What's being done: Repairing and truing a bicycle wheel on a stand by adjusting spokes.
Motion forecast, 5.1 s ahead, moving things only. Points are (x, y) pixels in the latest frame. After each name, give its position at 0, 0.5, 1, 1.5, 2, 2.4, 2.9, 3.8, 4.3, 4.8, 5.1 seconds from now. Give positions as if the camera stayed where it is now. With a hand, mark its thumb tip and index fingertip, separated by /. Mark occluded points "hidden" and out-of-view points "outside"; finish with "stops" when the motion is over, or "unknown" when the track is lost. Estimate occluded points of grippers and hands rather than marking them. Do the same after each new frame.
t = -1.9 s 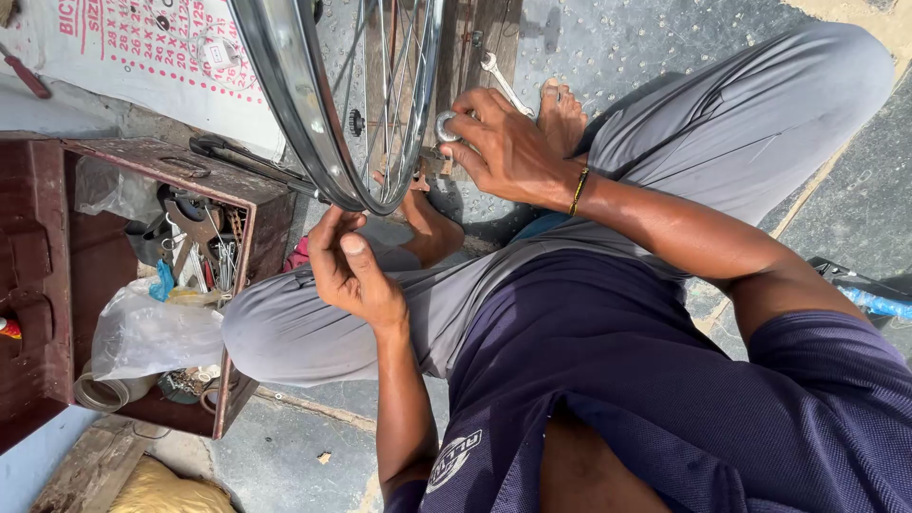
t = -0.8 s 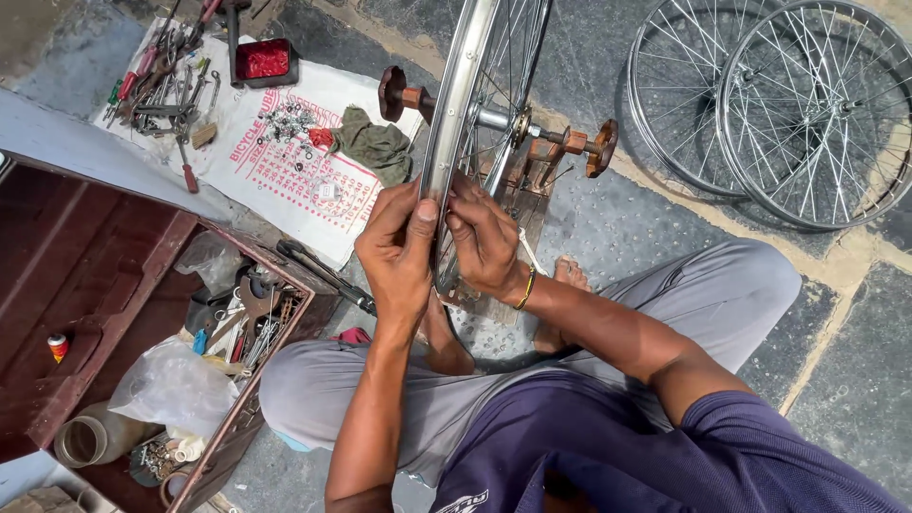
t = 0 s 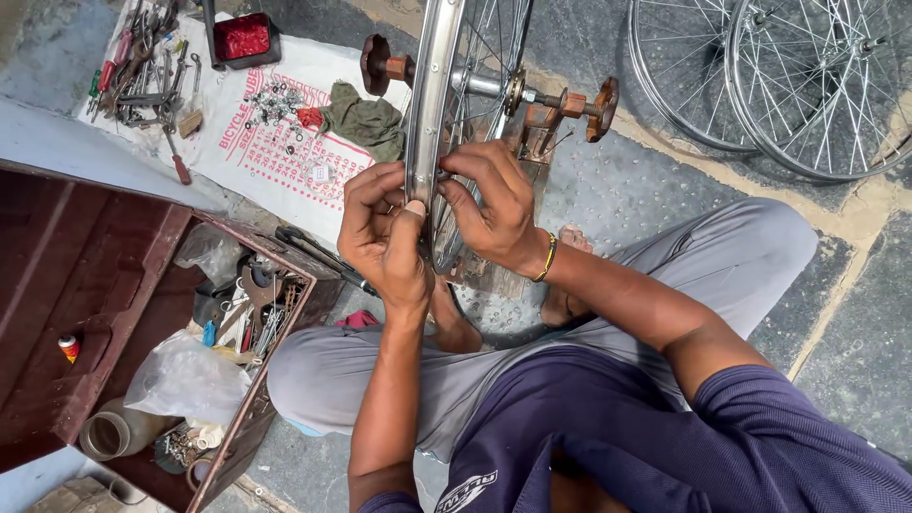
chrome spoked bicycle wheel: (463, 100) (473, 77) (471, 74) (478, 69) (473, 75) (492, 66) (467, 172) (453, 191) (447, 194) (511, 170) (450, 183)
round metal spoke key: (443, 174) (443, 143) (449, 128) (452, 149) (445, 139) (478, 82) (496, 226) (497, 229) stops
left hand: (413, 206)/(400, 177) (417, 159)/(409, 179) (417, 154)/(417, 167) (424, 146)/(419, 147) (419, 135)/(416, 139) (447, 82)/(412, 43) (366, 243)/(374, 237) (461, 279)/(449, 268) (476, 269)/(458, 257) (477, 134)/(447, 99) (467, 255)/(443, 244)
right hand: (444, 183)/(452, 161) (461, 155)/(445, 126) (476, 149)/(450, 123) (453, 157)/(458, 137) (440, 149)/(443, 126) (483, 97)/(482, 82) (499, 248)/(499, 236) (501, 243)/(498, 229) (499, 247)/(495, 234) stops

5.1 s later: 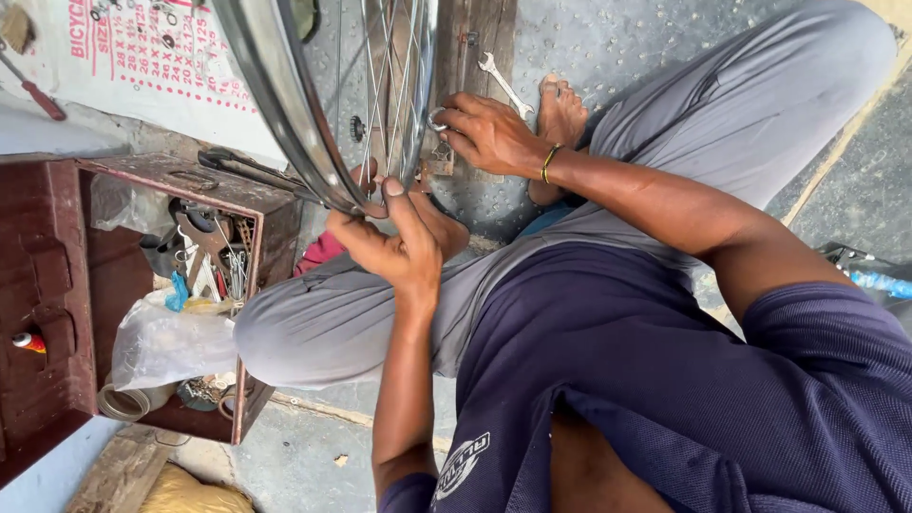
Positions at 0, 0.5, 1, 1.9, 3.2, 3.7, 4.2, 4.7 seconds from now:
chrome spoked bicycle wheel: (342, 78) (333, 64) outside outside outside (372, 82) (369, 85) (373, 99)
round metal spoke key: (437, 120) (437, 124) (299, 93) (297, 118) (470, 96) (475, 120) (470, 120) (439, 124)
left hand: (393, 182)/(358, 173) (387, 206)/(357, 187) (274, 153)/(253, 136) (260, 136)/(263, 102) (393, 145)/(373, 140) (386, 127)/(352, 108) (391, 121)/(361, 116) (389, 121)/(352, 107)
right hand: (449, 136)/(443, 120) (450, 139)/(442, 121) (310, 141)/(306, 70) (333, 180)/(332, 132) (464, 105)/(472, 92) (471, 131)/(478, 117) (466, 131)/(472, 116) (427, 133)/(434, 106)

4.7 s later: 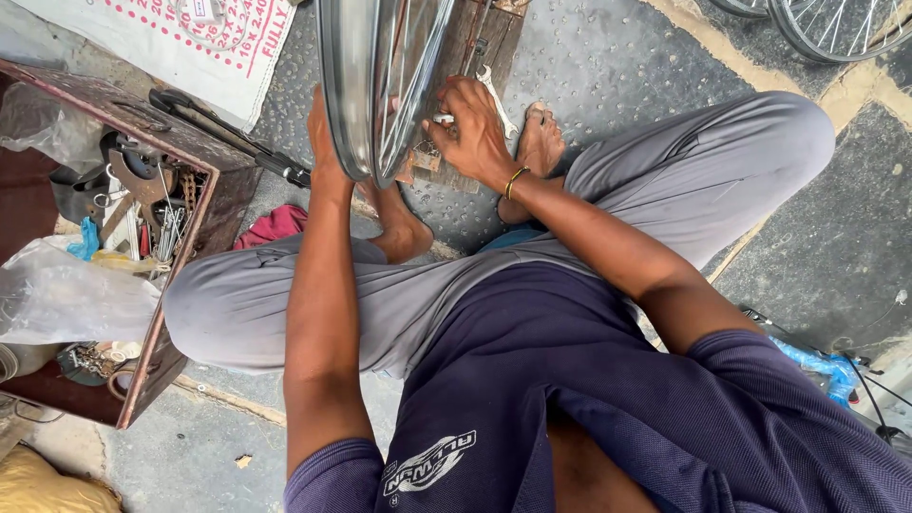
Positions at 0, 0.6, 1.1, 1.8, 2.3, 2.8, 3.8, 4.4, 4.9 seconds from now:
chrome spoked bicycle wheel: (382, 78) (375, 87) (385, 85) (403, 71) (385, 68) (397, 66) outside outside (389, 38)
round metal spoke key: (445, 118) (448, 115) (450, 117) (449, 115) (449, 120) (453, 104) (381, 84) (487, 28) (458, 136)
left hand: (395, 104)/(357, 81) (381, 184)/(365, 162) (415, 176)/(397, 169) (308, 93)/(245, 53) (401, 158)/(357, 137) (408, 178)/(383, 177) (368, 113)/(346, 79) (321, 165)/(340, 91) (309, 215)/(345, 197)
right hand: (430, 125)/(443, 100) (430, 122)/(448, 111) (432, 124)/(450, 113) (432, 122)/(450, 110) (431, 126)/(448, 109) (436, 127)/(454, 108) (397, 73)/(411, 64) (483, 61)/(496, 31) (442, 150)/(455, 125)

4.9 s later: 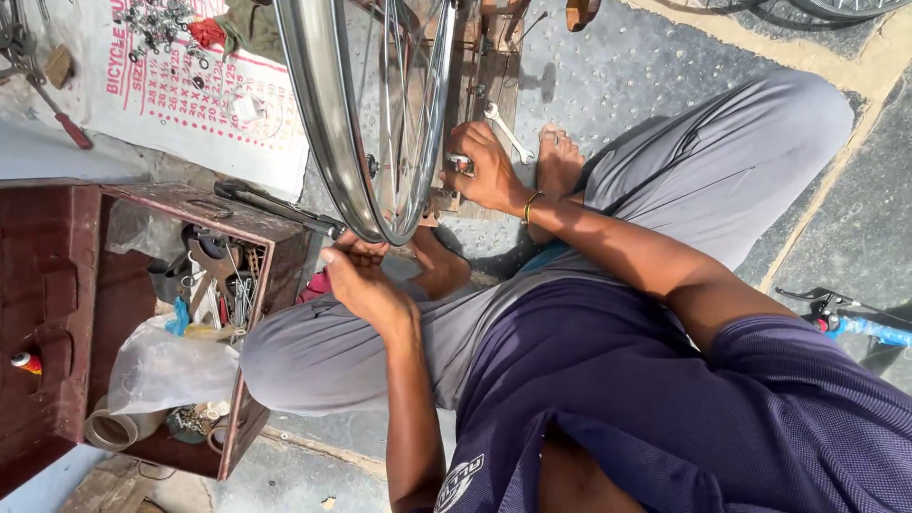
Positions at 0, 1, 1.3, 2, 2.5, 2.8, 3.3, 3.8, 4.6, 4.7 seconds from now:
chrome spoked bicycle wheel: (370, 93) (379, 130) (380, 129) (342, 145) (378, 129) (378, 123) (366, 61) (392, 27) (402, 48) (383, 57)
round metal spoke key: (457, 162) (456, 152) (456, 151) (466, 159) (456, 152) (449, 147) (380, 185) (371, 185) (355, 120) (394, 103)
left hand: (323, 257)/(356, 236) (429, 213)/(399, 199) (428, 211)/(403, 200) (404, 85)/(308, 52) (425, 222)/(395, 205) (419, 225)/(398, 221) (352, 221)/(341, 201) (329, 205)/(331, 194) (296, 150)/(233, 97) (297, 140)/(201, 73)
right hand: (445, 178)/(453, 153) (443, 162)/(454, 133) (442, 162)/(455, 133) (445, 165)/(446, 136) (444, 163)/(456, 135) (444, 166)/(455, 133) (375, 218)/(363, 194) (377, 217)/(344, 155) (346, 175)/(352, 129) (367, 140)/(389, 102)

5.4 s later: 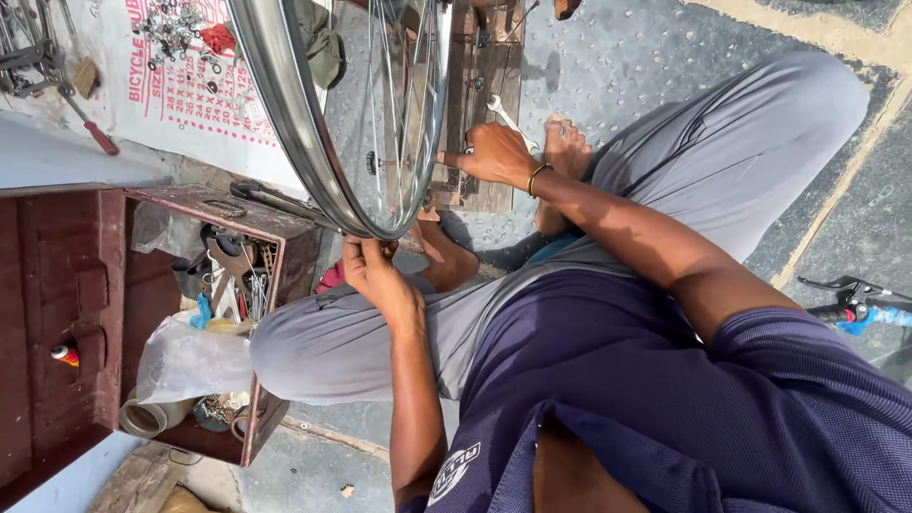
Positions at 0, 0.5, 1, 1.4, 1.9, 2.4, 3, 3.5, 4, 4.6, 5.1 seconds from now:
chrome spoked bicycle wheel: (353, 93) (361, 108) (360, 111) (357, 108) (351, 105) outside stops
rusty truing stand knob: (567, 9) (567, 9) (567, 9) (567, 9) (567, 9) (567, 9) (560, 13) outside outside outside outside
left hand: (366, 229)/(373, 228) (414, 218)/(390, 203) (423, 211)/(399, 197) (413, 216)/(394, 208) (294, 119)/(191, 78) (109, 10)/outside outside outside outside outside outside
right hand: (441, 161)/(490, 161) (441, 158)/(491, 161) (443, 158)/(490, 161) (443, 158)/(491, 161) (443, 155)/(492, 159) (495, 127)/(494, 101) (538, 15)/outside outside outside outside outside

